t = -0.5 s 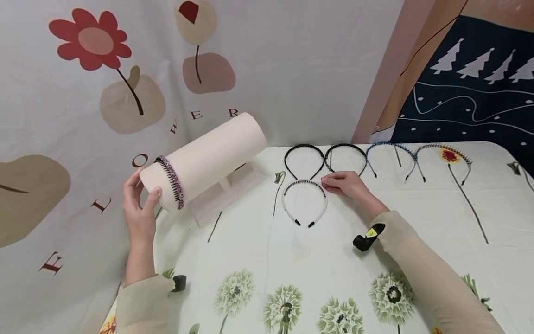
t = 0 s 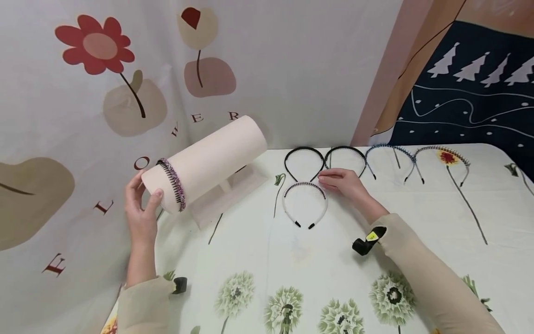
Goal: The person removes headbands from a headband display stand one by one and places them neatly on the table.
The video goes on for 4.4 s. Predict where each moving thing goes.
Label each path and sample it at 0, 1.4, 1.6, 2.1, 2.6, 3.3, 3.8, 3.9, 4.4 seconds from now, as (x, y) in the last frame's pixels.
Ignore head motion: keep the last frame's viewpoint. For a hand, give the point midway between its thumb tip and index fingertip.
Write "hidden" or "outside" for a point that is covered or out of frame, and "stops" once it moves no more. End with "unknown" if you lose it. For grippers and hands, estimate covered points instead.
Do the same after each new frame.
black beaded toothed headband: (174, 184) (174, 184) (174, 184) (176, 182) (193, 170) (254, 151) (307, 164) (317, 170) hidden
right hand: (313, 177) (191, 184) (177, 184) (172, 183) (202, 183) (275, 158) (327, 157) (336, 160) unknown

